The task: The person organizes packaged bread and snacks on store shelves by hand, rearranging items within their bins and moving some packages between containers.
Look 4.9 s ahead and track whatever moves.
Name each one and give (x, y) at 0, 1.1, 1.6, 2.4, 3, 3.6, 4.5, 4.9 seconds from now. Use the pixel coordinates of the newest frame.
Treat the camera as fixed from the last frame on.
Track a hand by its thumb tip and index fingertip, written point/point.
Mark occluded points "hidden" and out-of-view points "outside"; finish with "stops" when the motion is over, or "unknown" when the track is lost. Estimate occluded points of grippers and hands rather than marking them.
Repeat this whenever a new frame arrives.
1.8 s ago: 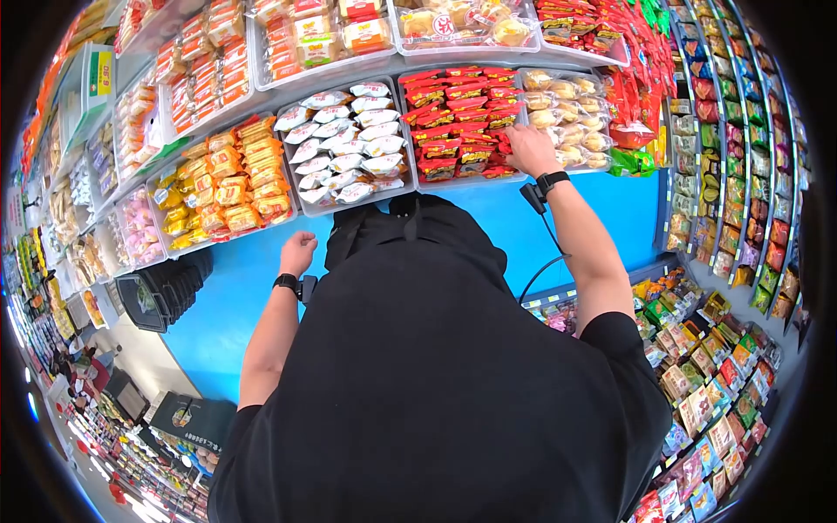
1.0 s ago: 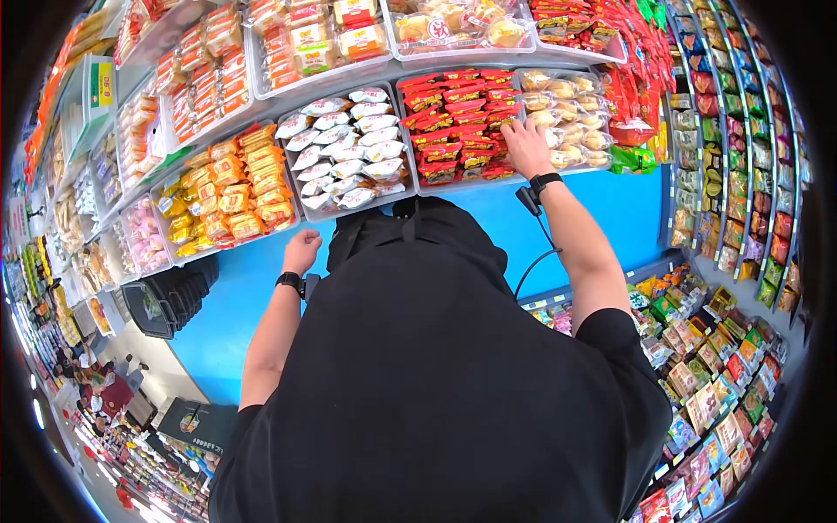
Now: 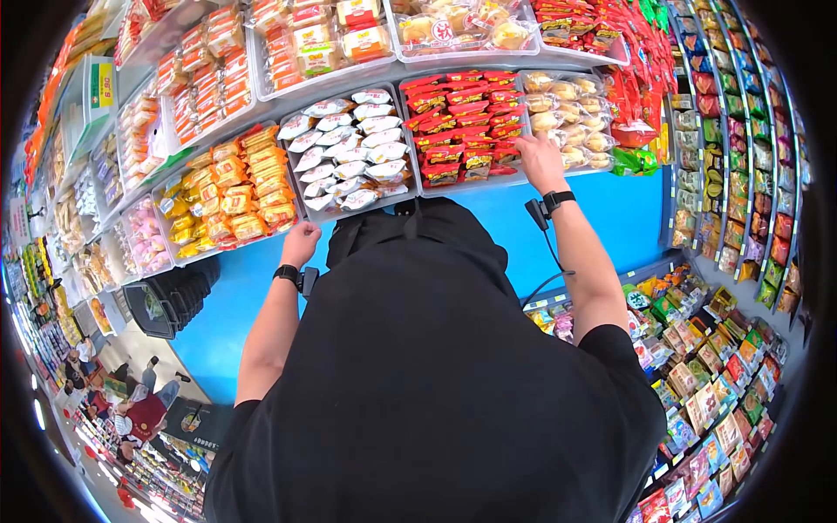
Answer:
right hand: (523, 153)/(520, 153) (497, 152)/(498, 132) (483, 170)/(478, 144) (479, 160)/(470, 136) (444, 180)/(440, 161) (447, 161)/(436, 140) (518, 149)/(520, 141) (511, 151)/(518, 141)

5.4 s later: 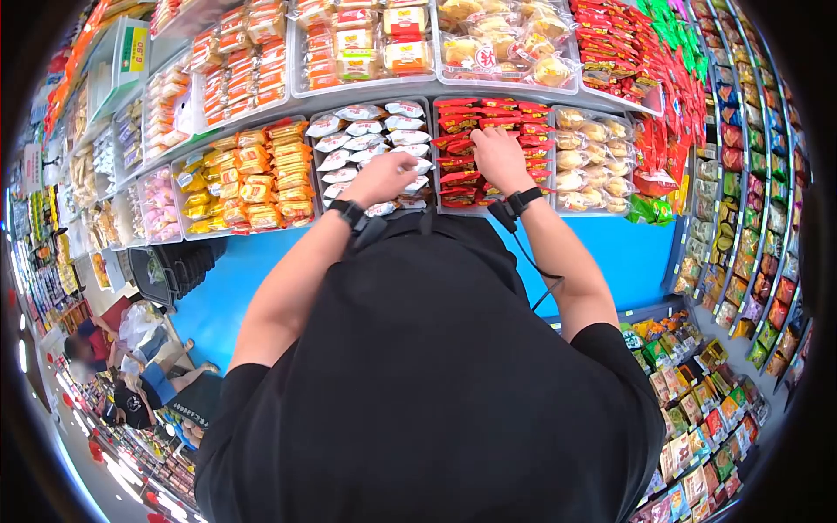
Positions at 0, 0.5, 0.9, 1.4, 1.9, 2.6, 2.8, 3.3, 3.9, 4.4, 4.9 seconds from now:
left hand: (414, 175)/(412, 165) (435, 166)/(433, 162) (452, 160)/(450, 157) (444, 138)/(444, 135) (455, 142)/(463, 135) (445, 129)/(442, 112) (443, 128)/(439, 116) (442, 123)/(445, 114) (459, 145)/(456, 105) (403, 168)/(397, 148) (376, 234)/(373, 212)
right hand: (478, 148)/(478, 142) (473, 149)/(475, 146) (475, 149)/(478, 147) (505, 139)/(508, 139) (507, 146)/(502, 131) (506, 122)/(504, 107) (507, 127)/(505, 117) (512, 126)/(512, 122) (493, 125)/(514, 98) (509, 137)/(532, 114) (543, 210)/(556, 205)

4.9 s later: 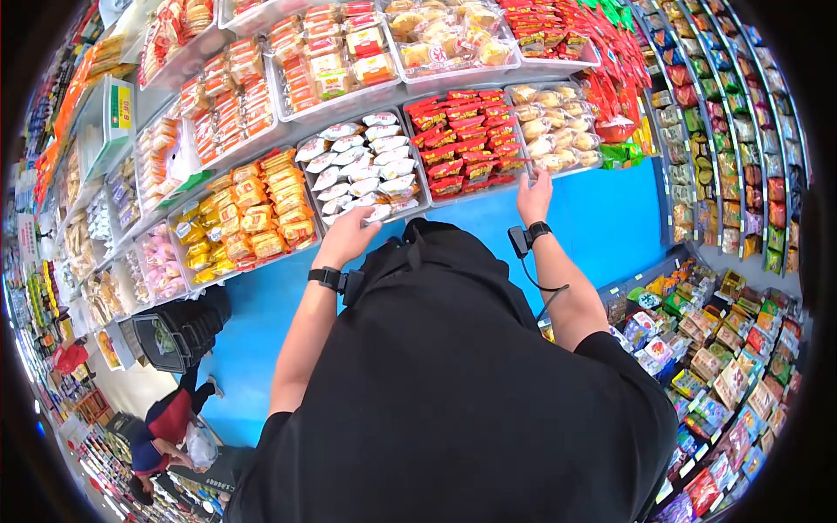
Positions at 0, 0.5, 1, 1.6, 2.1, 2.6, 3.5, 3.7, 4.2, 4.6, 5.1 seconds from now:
left hand: (378, 226)/(372, 210) (389, 278)/(384, 263) (457, 274)/(450, 259) (576, 239)/(571, 204) (558, 190)/(563, 158) (564, 185)/(561, 154) (573, 161)/(570, 153) (572, 157)/(569, 152) (575, 163)/(568, 151) (578, 159)/(563, 147) (587, 161)/(578, 150)
right hand: (523, 174)/(534, 168) (535, 272)/(536, 272) (572, 274)/(571, 274) (592, 317)/(589, 320) (618, 272)/(616, 273) (626, 215)/(624, 216) (630, 196)/(627, 198) (630, 205)/(628, 207) stops

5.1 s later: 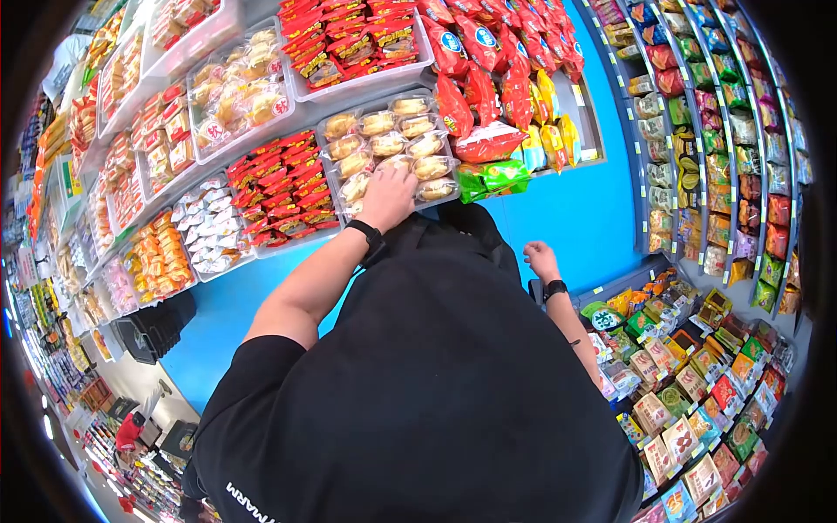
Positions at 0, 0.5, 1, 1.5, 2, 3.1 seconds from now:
left hand: (415, 200)/(404, 187) (422, 226)/(405, 201) (420, 203)/(405, 185) (408, 208)/(402, 187) (391, 210)/(391, 208) (355, 190)/(354, 191)

